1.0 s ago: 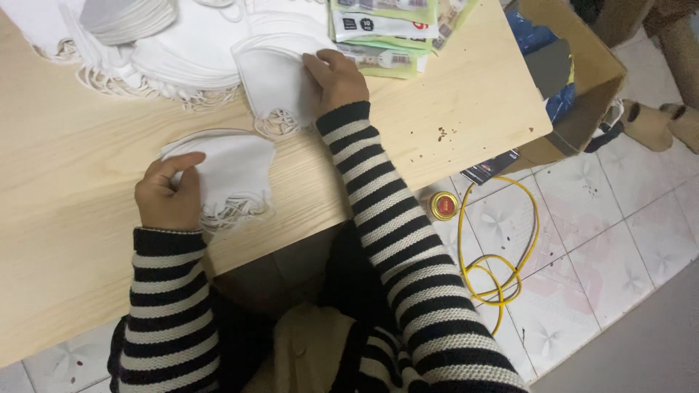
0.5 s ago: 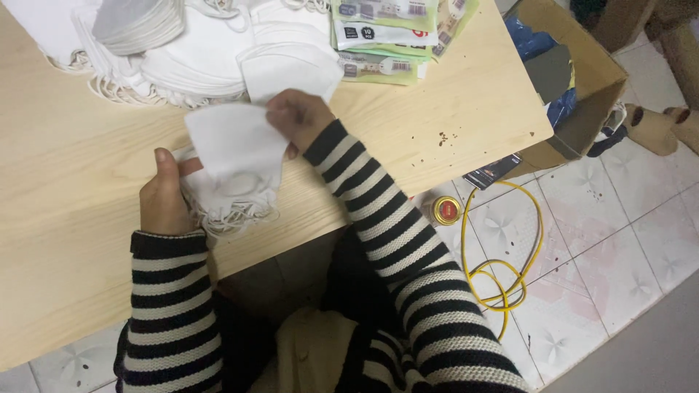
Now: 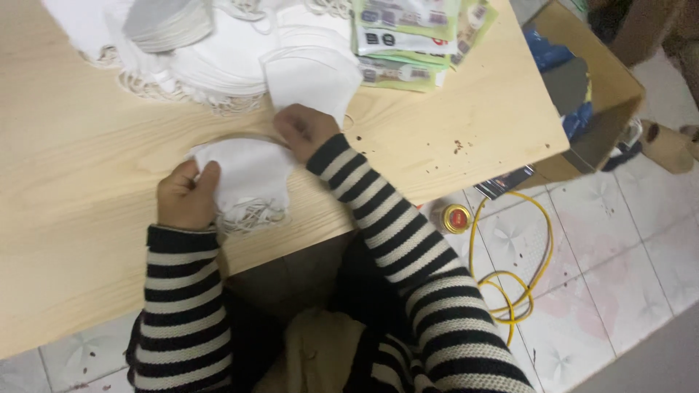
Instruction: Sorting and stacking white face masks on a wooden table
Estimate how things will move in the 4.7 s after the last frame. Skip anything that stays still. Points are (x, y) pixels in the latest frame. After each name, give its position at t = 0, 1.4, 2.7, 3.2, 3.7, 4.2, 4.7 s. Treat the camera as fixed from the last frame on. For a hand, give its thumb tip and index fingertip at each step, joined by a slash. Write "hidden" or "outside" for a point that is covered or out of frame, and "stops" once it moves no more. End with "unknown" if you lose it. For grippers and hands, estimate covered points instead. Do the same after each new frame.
small stack of white face masks: (245, 181) (219, 163) (255, 178) (219, 163) (201, 158) (203, 161) (253, 186)
white folded face mask: hidden (308, 99) (269, 172) (231, 157) (213, 153) (217, 154) hidden
white folded face mask: hidden hidden (289, 111) (289, 111) (281, 122) (256, 160) (239, 182)
left hand: (208, 164)/(211, 158) (185, 156)/(201, 150) (217, 159)/(239, 168) (180, 152)/(205, 152) (172, 155)/(189, 143) (175, 154)/(188, 137) (215, 164)/(239, 172)
right hand: (277, 122)/(277, 118) (325, 108)/(325, 62) (264, 145)/(267, 140) (312, 117)/(317, 85) (312, 103)/(318, 95) (288, 123)/(293, 108) (268, 144)/(268, 132)

